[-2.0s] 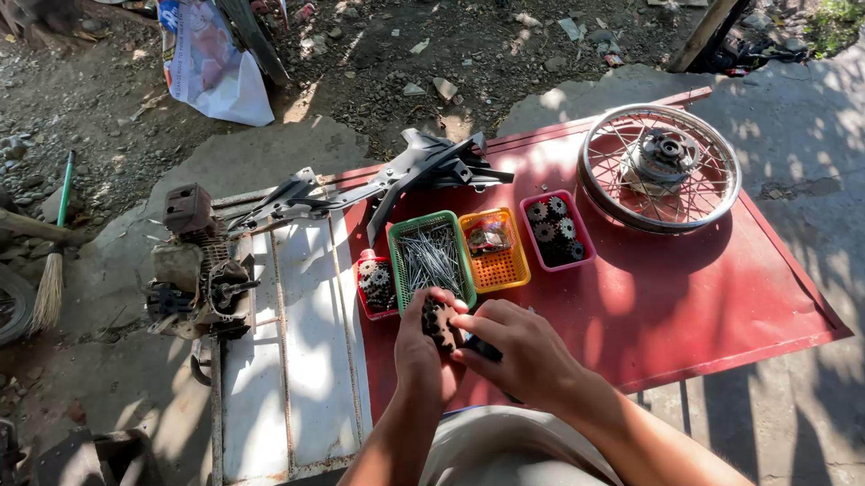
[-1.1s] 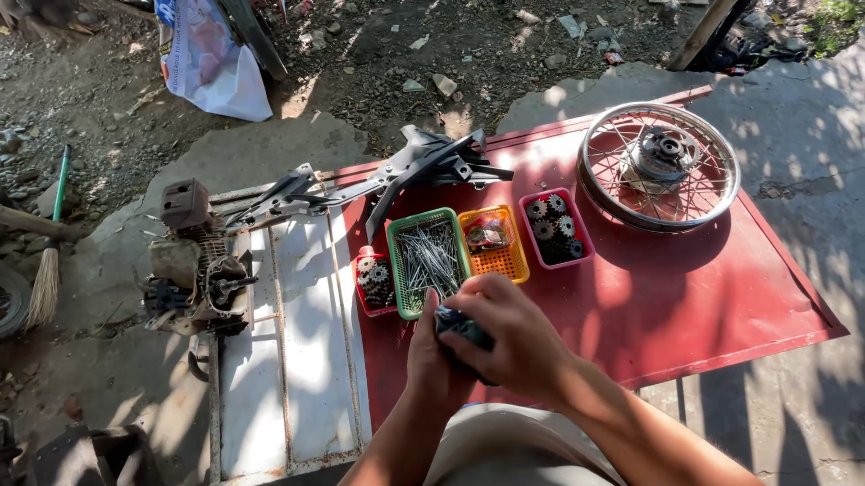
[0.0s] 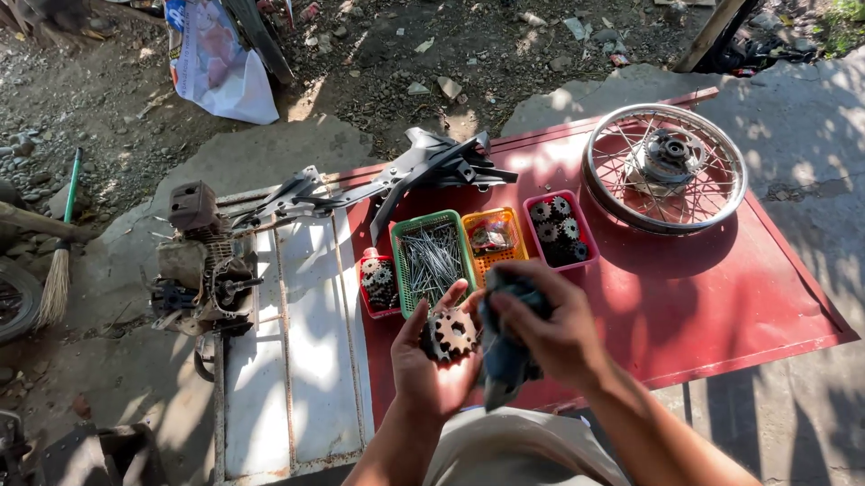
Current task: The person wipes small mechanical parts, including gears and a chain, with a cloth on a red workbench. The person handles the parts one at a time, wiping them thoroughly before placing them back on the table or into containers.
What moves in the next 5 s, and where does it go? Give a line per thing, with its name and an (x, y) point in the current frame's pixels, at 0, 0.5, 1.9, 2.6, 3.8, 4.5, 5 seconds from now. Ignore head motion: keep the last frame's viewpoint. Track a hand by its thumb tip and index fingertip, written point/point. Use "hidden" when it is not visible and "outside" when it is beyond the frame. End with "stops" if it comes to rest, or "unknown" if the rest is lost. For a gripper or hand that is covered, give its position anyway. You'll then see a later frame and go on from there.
dark teal cloth: (506, 340) (488, 349) (506, 359) (509, 344) (529, 338) (497, 347) (444, 358)
small silvery sprocket: (451, 332) (446, 334) (463, 331) (453, 337) (478, 313) (444, 353) (439, 353)
left hand: (426, 301)/(464, 284) (418, 301)/(469, 289) (440, 309)/(459, 305) (435, 313)/(445, 310) (466, 286)/(481, 279) (426, 333)/(443, 321) (427, 330)/(447, 320)
right hand: (499, 306)/(495, 274) (478, 324)/(464, 308) (487, 320)/(478, 303) (499, 294)/(498, 276) (517, 327)/(520, 299) (485, 326)/(474, 305) (447, 351)/(429, 328)

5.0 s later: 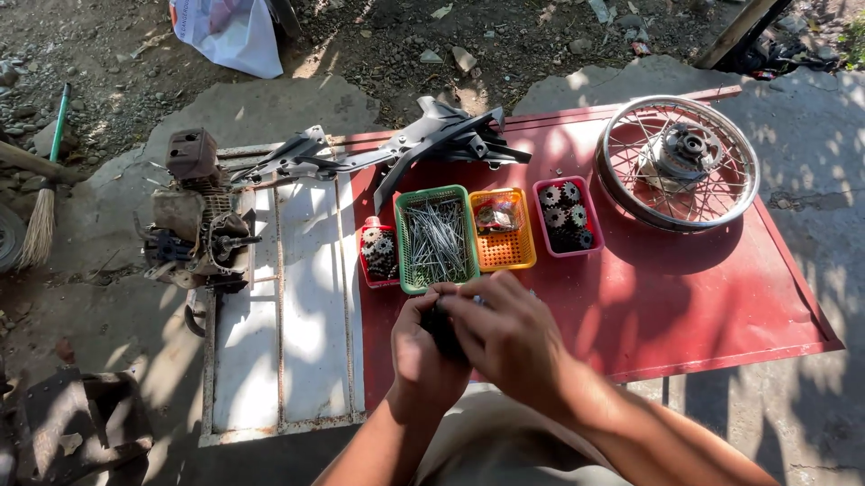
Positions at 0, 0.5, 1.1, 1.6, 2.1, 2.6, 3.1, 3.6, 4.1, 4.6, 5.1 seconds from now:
dark teal cloth: (453, 331) (518, 357) (472, 331) (479, 334) (510, 344) (516, 292) (535, 317) (528, 315) (519, 301) (533, 308) (515, 376)
small silvery sprocket: (442, 325) (451, 328) (451, 327) (449, 319) (463, 310) hidden hidden hidden hidden (501, 314) (489, 341)
left hand: (432, 302)/(453, 293) (437, 303)/(455, 300) (442, 305)/(456, 298) (437, 304)/(452, 285) (446, 297)/(459, 279) (491, 294)/(509, 277) (492, 300)/(505, 292) (479, 280)/(516, 278) (492, 286)/(523, 276) (495, 311)/(500, 297) (484, 341)/(492, 331)
right hand: (455, 324)/(439, 299) (488, 350)/(476, 344) (470, 340)/(453, 325) (466, 347)/(452, 323) (513, 285)/(489, 281) (517, 308)/(502, 270) (529, 330)/(513, 286) (510, 332)/(513, 287) (503, 322)/(513, 272) (531, 307)/(534, 269) (505, 335)/(500, 342)

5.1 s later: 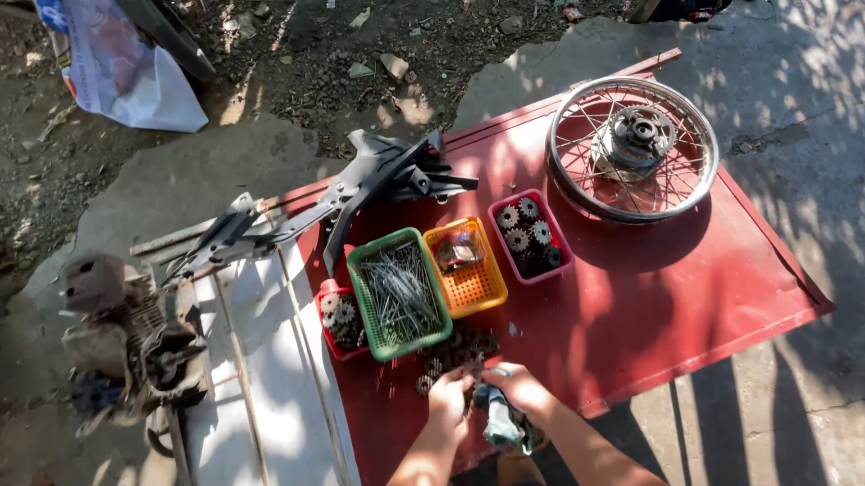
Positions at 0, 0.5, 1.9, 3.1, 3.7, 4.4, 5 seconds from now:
dark teal cloth: (504, 420) (490, 330) (469, 364) (447, 447) (497, 482) (502, 482) (462, 482)
small silvery sprocket: (472, 382) (460, 275) stops
small dark sprocket: hidden hidden (446, 357) (440, 386) (457, 461) (462, 478) (417, 470)
left hand: (469, 379)/(475, 365) (436, 304)/(427, 302) (417, 333)/(461, 322) (401, 365)/(456, 360) (480, 464)/(444, 421) (483, 479)/(453, 442) (433, 471)/(429, 461)
right hand: (487, 375)/(483, 383) (481, 290)/(487, 294) (475, 374)/(457, 342) (454, 468)/(429, 435) (480, 459)/(465, 432) (484, 469)/(467, 446) (446, 461)/(431, 441)

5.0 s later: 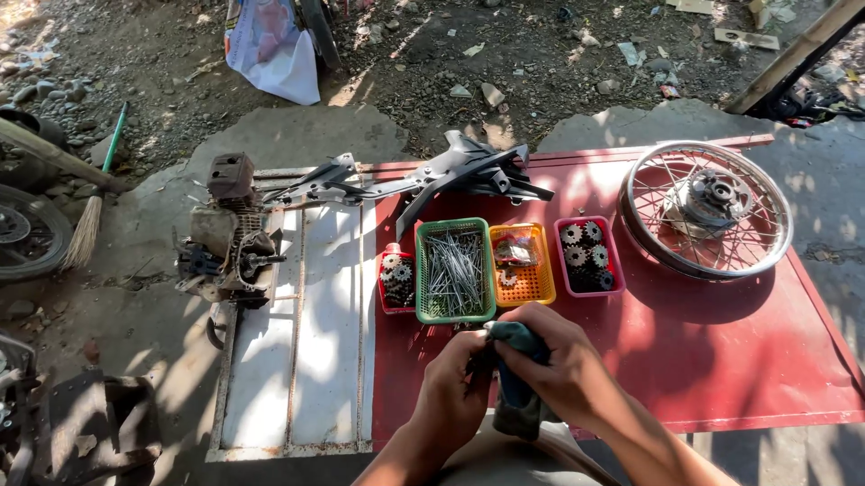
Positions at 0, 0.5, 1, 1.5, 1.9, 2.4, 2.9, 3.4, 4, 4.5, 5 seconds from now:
dark teal cloth: (516, 374) (542, 371) (507, 373) (515, 377) (497, 366) (523, 386) (503, 403) (525, 428) (536, 379) (571, 364) (521, 343)
small dark sprocket: (480, 358) (475, 354) (476, 359) (472, 365) (477, 375) (483, 386) (441, 374) (479, 423) (498, 376) (536, 352) (489, 333)
left hand: (490, 366)/(494, 349) (491, 354)/(492, 333) (481, 365)/(487, 347) (479, 364)/(487, 349) (473, 354)/(477, 352) (489, 389)/(486, 384) (451, 372)/(450, 355) (483, 430)/(490, 398) (509, 382)/(502, 377) (528, 369)/(538, 330) (481, 356)/(494, 316)
right hand: (506, 356)/(497, 336) (534, 349)/(527, 327) (492, 361)/(489, 341) (497, 367)/(492, 345) (479, 347)/(481, 332) (512, 389)/(500, 365) (487, 414)/(487, 391) (522, 428)/(514, 404) (526, 377)/(520, 356) (559, 352)/(556, 332) (517, 339)/(510, 313)

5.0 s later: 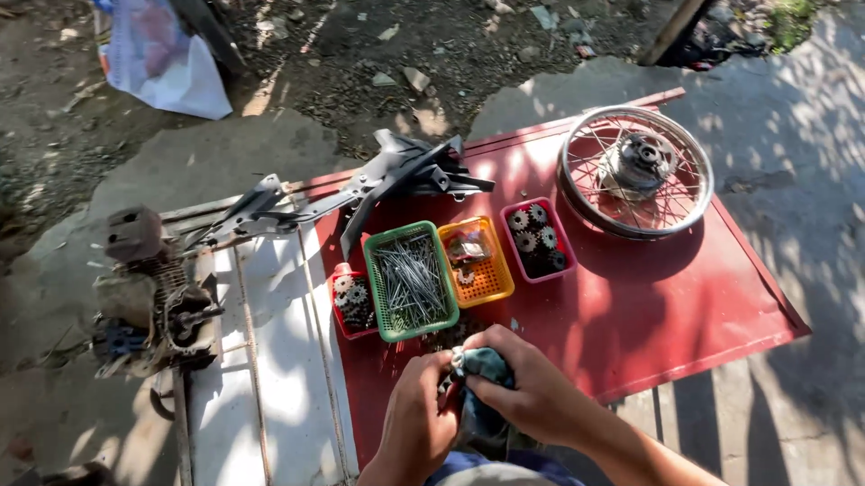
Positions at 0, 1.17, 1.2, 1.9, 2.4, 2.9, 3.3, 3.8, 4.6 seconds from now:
dark teal cloth: (484, 392) (497, 432) (502, 435) (510, 434) (517, 450) (525, 448) (519, 440) (510, 456) (507, 456)
small dark sprocket: (450, 378) (466, 404) (469, 407) (480, 419) (488, 417) (481, 408) (491, 420) (487, 422) hidden
left hand: (446, 404)/(453, 359) (476, 417)/(481, 385) (476, 421)/(484, 385) (485, 435)/(487, 400) (489, 415)/(485, 398) (476, 426)/(491, 386) (496, 434)/(499, 402) (484, 433)/(491, 398) (483, 441)/(490, 421)
right hand: (479, 388)/(467, 359) (499, 406)/(486, 387) (501, 407)/(488, 385) (494, 405)/(495, 398) (503, 423)/(496, 413) (526, 432)/(509, 399) (506, 423)/(506, 413) (502, 432)/(496, 419) (496, 438)/(488, 418)

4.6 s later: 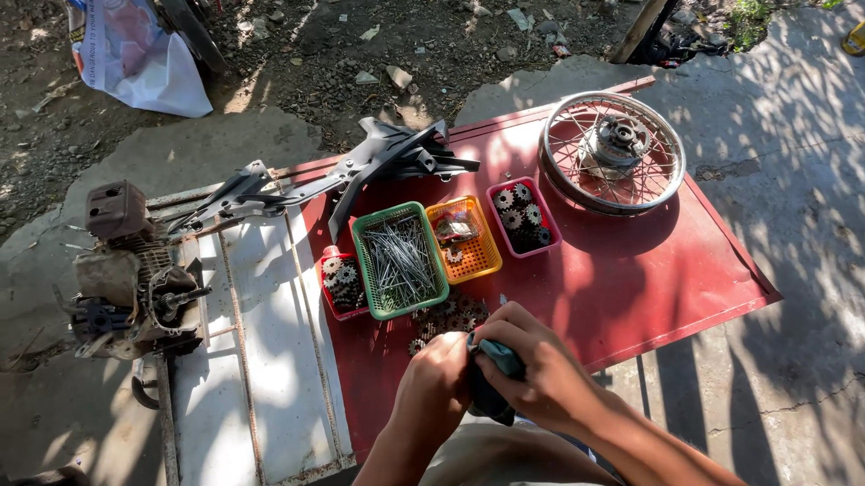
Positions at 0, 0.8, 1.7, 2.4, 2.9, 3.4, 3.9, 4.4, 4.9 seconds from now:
dark teal cloth: (496, 378) (502, 382) (505, 381) (503, 367) (458, 296) (450, 284) (465, 304) (475, 365) (457, 370)
small dark sprocket: hidden hidden (475, 360) (458, 321) (434, 261) (424, 254) (431, 239) stops
small grimy sprocket: hidden hidden hidden hidden hidden hidden (410, 309) (418, 362) (424, 343)
left hand: (471, 374)/(477, 354) (477, 373)/(480, 353) (474, 364)/(476, 355) (460, 340)/(455, 325) (437, 273)/(421, 273) (439, 272)/(415, 275) (456, 301)/(451, 297) (425, 360)/(414, 360) (430, 337)/(418, 333)
right hand: (485, 363)/(476, 344) (498, 359)/(493, 345) (501, 352)/(496, 342) (485, 329)/(476, 322) (441, 265)/(441, 260) (431, 258)/(432, 255) (465, 281)/(464, 282) (464, 343)/(462, 338) (445, 344)/(454, 342)

